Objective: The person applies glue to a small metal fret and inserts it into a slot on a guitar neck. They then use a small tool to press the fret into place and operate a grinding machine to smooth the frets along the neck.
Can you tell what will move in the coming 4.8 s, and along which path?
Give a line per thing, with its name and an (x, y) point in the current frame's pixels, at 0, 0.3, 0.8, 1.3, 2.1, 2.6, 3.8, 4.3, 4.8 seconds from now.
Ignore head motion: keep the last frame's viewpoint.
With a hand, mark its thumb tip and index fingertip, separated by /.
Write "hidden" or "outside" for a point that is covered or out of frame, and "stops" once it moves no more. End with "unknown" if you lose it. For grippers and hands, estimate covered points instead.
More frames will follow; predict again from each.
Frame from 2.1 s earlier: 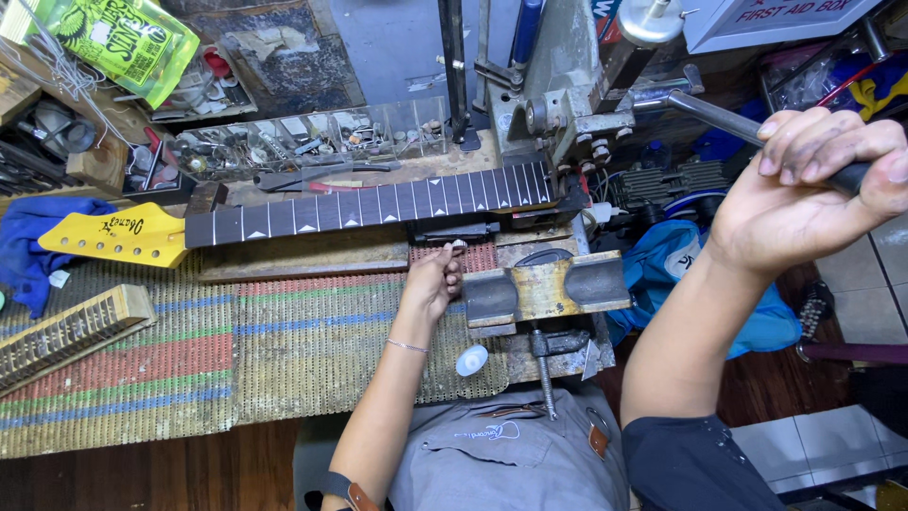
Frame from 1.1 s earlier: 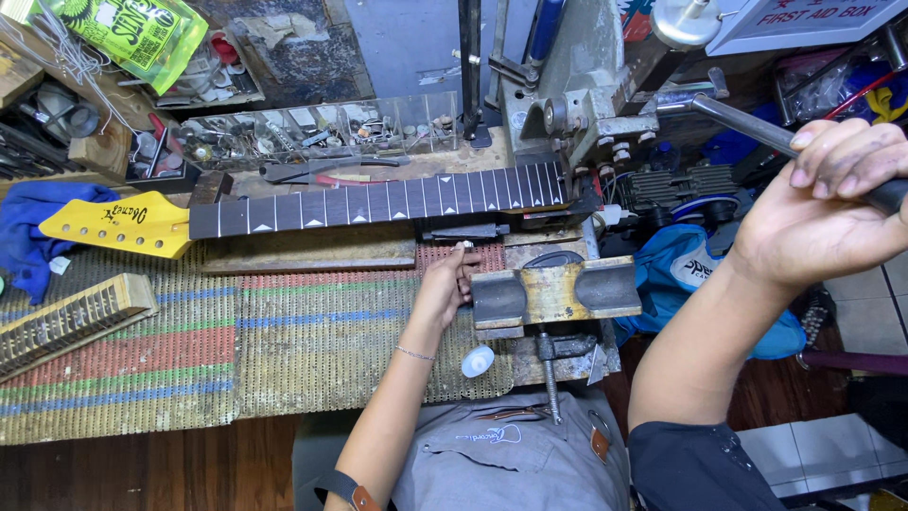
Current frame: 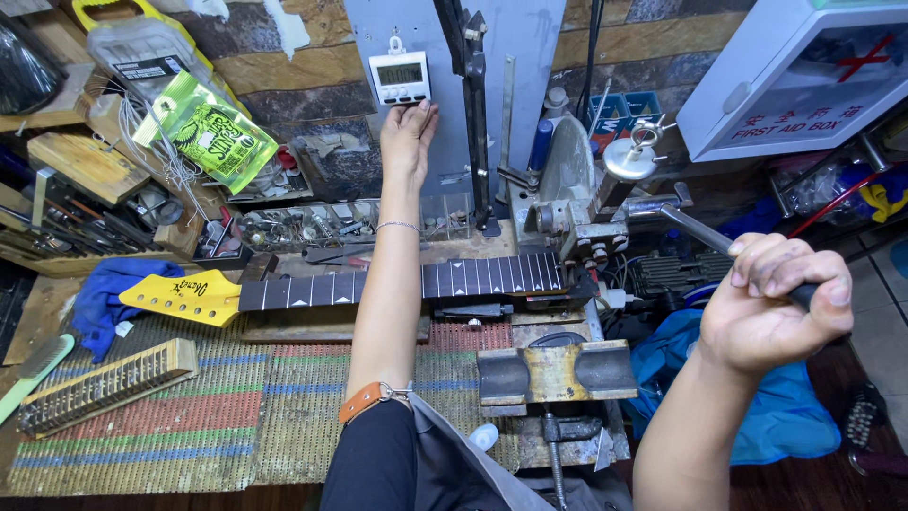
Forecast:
steel press lever: (714, 238) (714, 233) (719, 234) (710, 237) (711, 236) (705, 237) (692, 236) (712, 235) (716, 238)
small white tissue wad: (474, 322) (474, 322) (474, 322) (474, 322) (473, 318) (477, 316) (466, 317) (450, 313) (438, 309)
left hand: (425, 104)/(416, 98) (424, 98)/(408, 88) (433, 126)/(414, 115) (473, 346)/(474, 349) (474, 317)/(480, 317) (477, 317)/(486, 322) (468, 323)/(476, 320) (466, 322)/(488, 327) (453, 322)/(468, 323)
right hand: (835, 284)/(778, 295) (835, 282)/(778, 290) (838, 277)/(779, 287) (836, 281)/(778, 285) (835, 281)/(775, 284) (830, 282)/(773, 285) (822, 284)/(772, 290) (814, 282)/(798, 304) (809, 286)/(789, 312)

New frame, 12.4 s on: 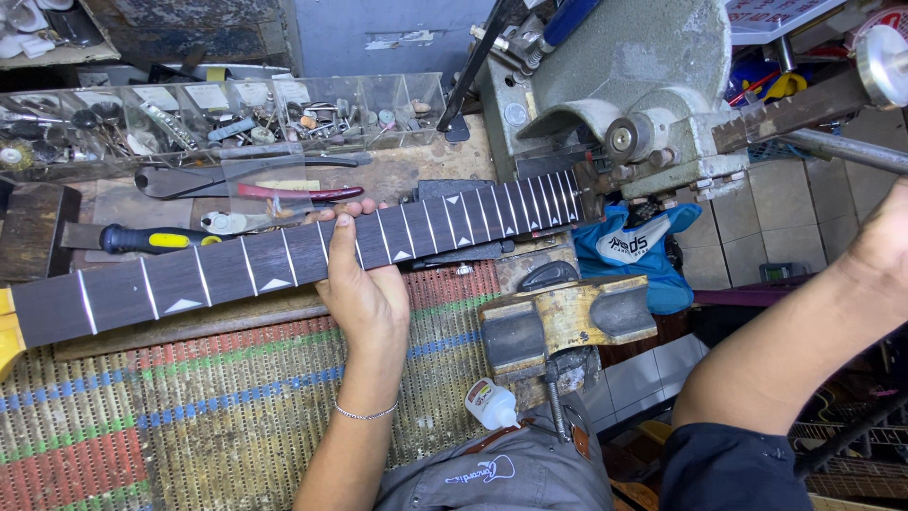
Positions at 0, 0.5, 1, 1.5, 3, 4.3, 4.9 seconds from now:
steel press lever: hidden hidden (838, 172) (863, 181) outside (883, 200) outside
guitar neck with yellow headstock: (244, 267) (242, 269) (245, 269) (275, 250) stops
flat wooden board: (220, 321) (220, 321) (220, 321) (220, 321) (220, 321) (239, 383) (280, 382)
small white tissue wad: (464, 270) (464, 270) (464, 270) (464, 270) (477, 274) (477, 295) (470, 288)
left hand: (345, 217)/(329, 221) (345, 222)/(323, 221) (344, 222)/(328, 221) (454, 312)/(457, 300) (473, 270)/(479, 272) (397, 380)/(372, 300) (461, 287)/(486, 296)

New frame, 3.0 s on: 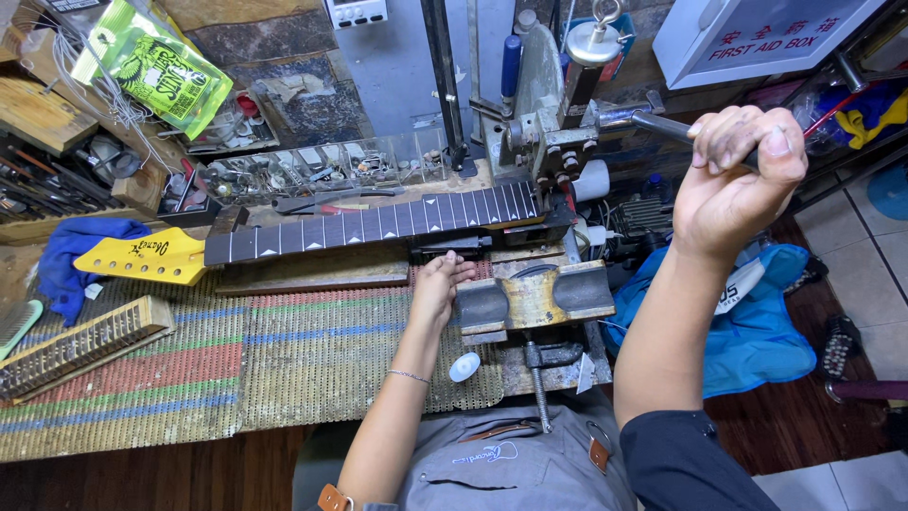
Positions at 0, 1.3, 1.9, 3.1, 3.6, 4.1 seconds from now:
flat wooden board: (314, 270) (278, 289) (292, 281) stops
left hand: (454, 254)/(462, 258) (378, 315)/(368, 260) (441, 264)/(463, 273) (437, 259)/(459, 267) (426, 239)/(420, 238) (430, 253)/(402, 259)

